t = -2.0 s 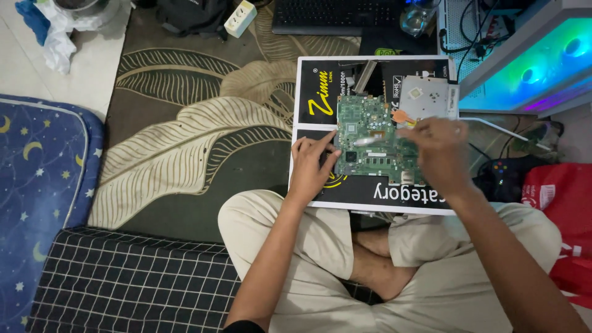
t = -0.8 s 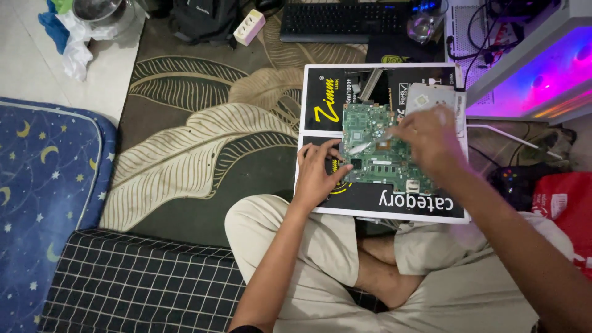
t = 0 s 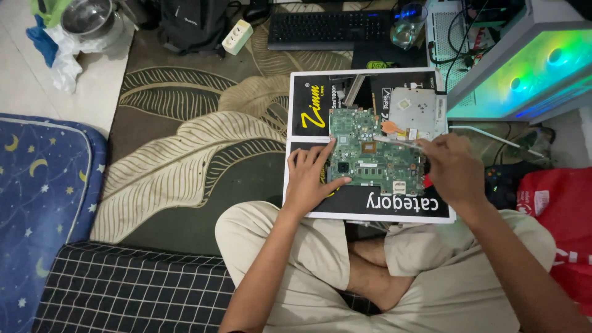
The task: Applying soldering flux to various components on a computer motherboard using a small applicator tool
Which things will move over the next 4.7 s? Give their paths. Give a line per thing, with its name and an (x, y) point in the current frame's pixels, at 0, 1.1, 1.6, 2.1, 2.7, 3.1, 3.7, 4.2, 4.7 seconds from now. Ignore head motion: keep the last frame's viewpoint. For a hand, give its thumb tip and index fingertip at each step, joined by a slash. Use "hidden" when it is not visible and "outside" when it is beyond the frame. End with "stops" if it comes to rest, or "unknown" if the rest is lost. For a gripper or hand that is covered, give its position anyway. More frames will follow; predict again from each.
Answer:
small brush applicator: (403, 142) (377, 147) (375, 146) (373, 148) (374, 146) (368, 147) (375, 144) stops
right hand: (433, 154)/(418, 147) (387, 174)/(390, 160) (385, 174)/(388, 160) (382, 174)/(384, 161) (381, 173)/(384, 159) (377, 174)/(380, 160) (382, 171)/(387, 159) (380, 168)/(386, 162) (383, 168)/(389, 157)

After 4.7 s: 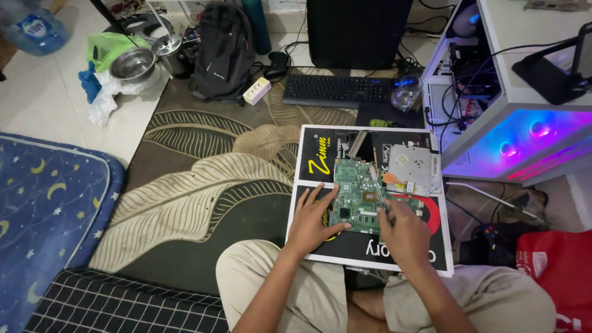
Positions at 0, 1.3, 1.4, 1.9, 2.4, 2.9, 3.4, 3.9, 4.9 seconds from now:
right hand: (381, 212)/(387, 202) (387, 224)/(391, 212) (387, 212)/(392, 201) (382, 213)/(388, 202) (384, 216)/(389, 206) (383, 218)/(389, 208) (383, 212)/(390, 202) (385, 215)/(389, 202) (380, 219)/(385, 210)

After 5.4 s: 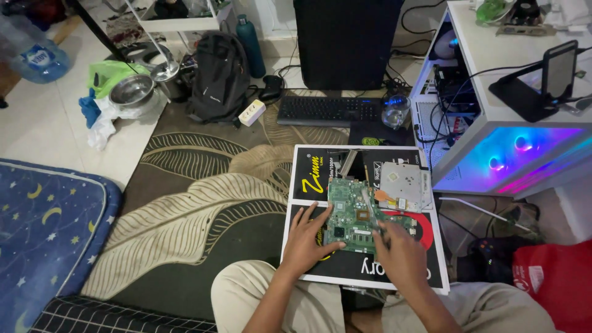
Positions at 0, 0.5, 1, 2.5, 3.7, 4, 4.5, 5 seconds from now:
small brush applicator: (371, 209) (369, 216) (372, 224) (372, 223) (371, 215) (374, 207) stops
right hand: (377, 237)/(382, 224) (377, 246)/(381, 234) (378, 250)/(383, 239) (379, 254)/(383, 242) (376, 242)/(381, 230) (379, 233)/(384, 222) stops

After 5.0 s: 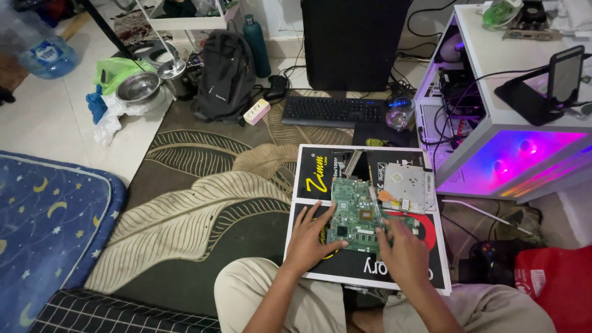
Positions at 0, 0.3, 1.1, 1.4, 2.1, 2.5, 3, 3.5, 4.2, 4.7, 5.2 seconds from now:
small brush applicator: (376, 205) (373, 222) (372, 214) (374, 211) (373, 217) (371, 206) (371, 207) (390, 237) (382, 238) (382, 232) (397, 226)
right hand: (381, 232)/(386, 222) (378, 251)/(383, 239) (376, 240)/(381, 229) (380, 237)/(385, 228) (376, 245)/(382, 234) (375, 231)/(381, 222) (374, 232)/(379, 222) (396, 271)/(394, 256) (406, 262)/(402, 245) (412, 240)/(404, 234) (420, 228)/(415, 223)

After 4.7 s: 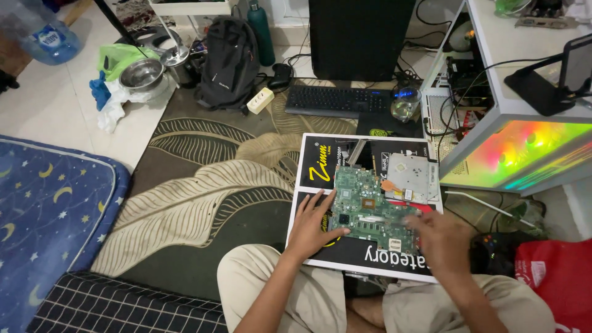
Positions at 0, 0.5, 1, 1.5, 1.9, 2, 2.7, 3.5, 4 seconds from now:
small brush applicator: (385, 220) (400, 214) (401, 213) (397, 208) (392, 212) (390, 210) (386, 205) (396, 203) (392, 206)
right hand: (414, 229)/(407, 222) (424, 216)/(418, 211) (429, 220)/(419, 212) (426, 214)/(417, 204) (419, 220)/(409, 208) (415, 216)/(404, 208) (415, 211)/(403, 206) (421, 215)/(410, 205) (420, 213)/(411, 203)

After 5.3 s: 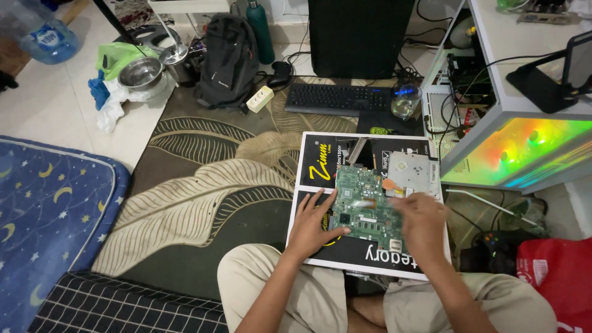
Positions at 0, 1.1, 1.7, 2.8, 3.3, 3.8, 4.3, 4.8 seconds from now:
small brush applicator: (379, 203) (393, 199) (399, 206) (380, 192) (387, 203) (427, 219) (419, 223) (434, 229)
right hand: (389, 201)/(397, 202) (425, 214)/(413, 200) (421, 212)/(420, 210) (403, 203)/(392, 198) (412, 211)/(402, 206) (457, 238)/(452, 225) (453, 240)/(441, 229) (465, 250)/(457, 235)

